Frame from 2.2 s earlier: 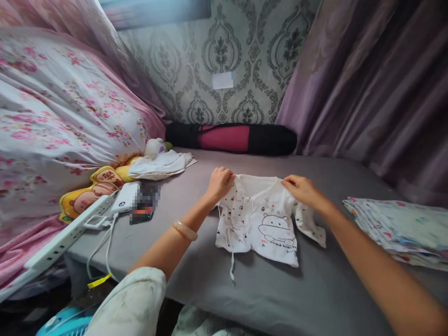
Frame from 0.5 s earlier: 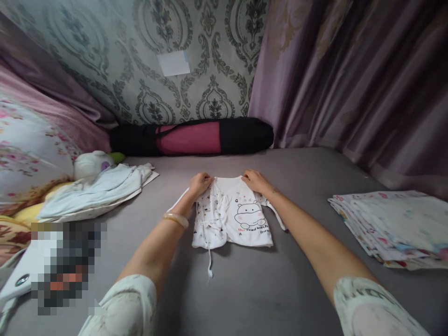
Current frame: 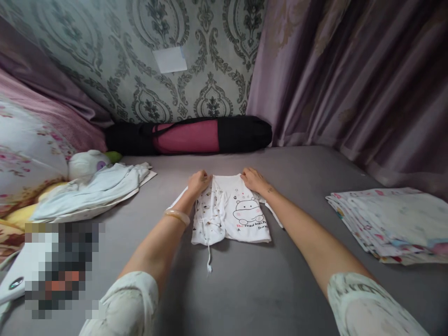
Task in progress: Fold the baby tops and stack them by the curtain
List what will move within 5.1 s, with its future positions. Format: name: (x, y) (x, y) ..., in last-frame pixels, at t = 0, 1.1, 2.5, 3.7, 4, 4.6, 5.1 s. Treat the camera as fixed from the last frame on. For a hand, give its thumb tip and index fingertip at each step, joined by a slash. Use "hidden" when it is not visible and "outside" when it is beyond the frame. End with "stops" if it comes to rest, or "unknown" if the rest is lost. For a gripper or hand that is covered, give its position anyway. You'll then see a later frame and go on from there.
left hand: (211, 175)/(207, 178) (169, 207)/(170, 204) (166, 191)/(162, 192) (202, 192)/(200, 183) (224, 220)/(219, 213) (206, 215)/(200, 222) (214, 207)/(209, 218)
right hand: (242, 175)/(243, 176) (286, 197)/(287, 198) (243, 185)/(244, 178) (241, 188)/(243, 178) (233, 195)/(233, 190) (220, 224)/(224, 215) (239, 199)/(236, 198)

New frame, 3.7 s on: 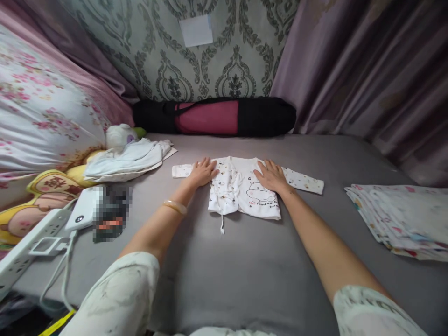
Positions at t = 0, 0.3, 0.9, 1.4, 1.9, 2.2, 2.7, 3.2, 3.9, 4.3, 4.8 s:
left hand: (218, 171)/(216, 162) (239, 196)/(234, 189) (222, 189)/(216, 195) (231, 182)/(225, 191) (246, 212)/(248, 211) (237, 217)/(238, 217) (217, 209)/(215, 198) (216, 203)/(216, 197) (206, 208)/(209, 205) (213, 197)/(220, 195) (208, 191)/(207, 195)
right hand: (255, 171)/(258, 162) (248, 175)/(248, 172) (233, 199)/(238, 193) (254, 178)/(251, 178) (239, 186)/(236, 185) (236, 198)/(237, 205) (272, 199)/(270, 194) (276, 216)/(272, 200) (280, 217)/(274, 207) (263, 188)/(262, 195) (235, 171)/(237, 170)

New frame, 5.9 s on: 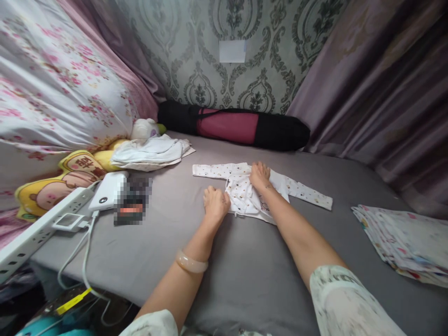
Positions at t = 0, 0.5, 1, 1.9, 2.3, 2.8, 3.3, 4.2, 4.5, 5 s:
left hand: (225, 193)/(222, 197) (227, 196)/(223, 199) (229, 195)/(223, 200) (229, 205)/(219, 206) (249, 187)/(248, 189) (254, 184)/(249, 189) (250, 183)/(247, 176) (252, 180)/(252, 178) (251, 179)/(251, 180) (257, 186)/(258, 180)
right hand: (255, 172)/(253, 167) (233, 174)/(239, 167) (228, 172)/(229, 165) (257, 170)/(252, 169) (255, 209)/(251, 205) (258, 208)/(255, 205) (257, 210)/(251, 206) (255, 212)/(249, 211) (253, 211)/(249, 211) (270, 200)/(263, 195)

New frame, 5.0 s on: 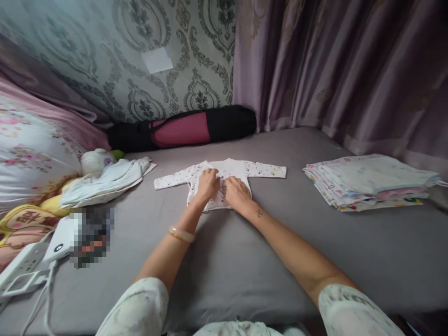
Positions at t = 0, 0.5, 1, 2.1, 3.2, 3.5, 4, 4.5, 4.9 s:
left hand: (218, 178)/(218, 173) (223, 191)/(219, 180) (223, 194)/(216, 184) (210, 189)/(205, 181) (199, 187)/(200, 179) (197, 186)/(199, 177) (208, 190)/(210, 180) (215, 190)/(208, 180) (215, 191)/(206, 181)
right hand: (228, 187)/(224, 185) (226, 190)/(227, 180) (225, 181)/(232, 171) (202, 171)/(203, 164) (203, 166)/(202, 161) (214, 180)/(215, 170) (213, 189)/(213, 179) (222, 185)/(225, 175) unknown

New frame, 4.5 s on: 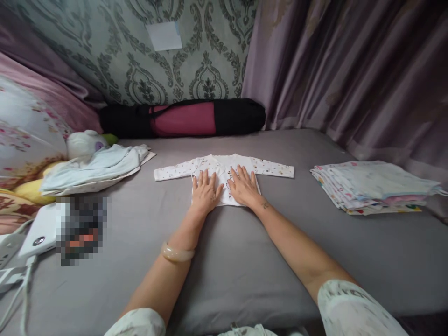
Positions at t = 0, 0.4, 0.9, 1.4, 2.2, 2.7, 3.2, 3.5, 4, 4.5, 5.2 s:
left hand: (222, 186)/(214, 174) (221, 186)/(211, 176) (223, 184)/(223, 174) (247, 167)/(251, 163) (257, 172)/(252, 160) (256, 174)/(253, 159) (224, 153)/(228, 159) (227, 162)/(221, 154) (219, 162)/(221, 159) (215, 167)/(219, 162) (216, 168)/(218, 167)

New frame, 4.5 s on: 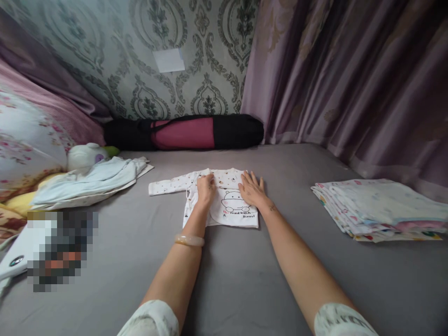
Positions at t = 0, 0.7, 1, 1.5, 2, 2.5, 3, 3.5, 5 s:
left hand: (211, 182)/(215, 176) (212, 183)/(214, 182) (204, 185)/(204, 181) (197, 185)/(201, 178) (200, 187)/(205, 182) (179, 186)/(184, 181) (161, 190)/(162, 188) (154, 184)/(156, 181) (217, 183)/(220, 172)
right hand: (240, 184)/(241, 175) (240, 183)/(242, 175) (228, 178)/(237, 169) (222, 178)/(227, 170) (207, 181)/(209, 175) (201, 181)/(206, 173) (189, 182)/(193, 174) (188, 185)/(191, 174) (224, 166)/(208, 178)

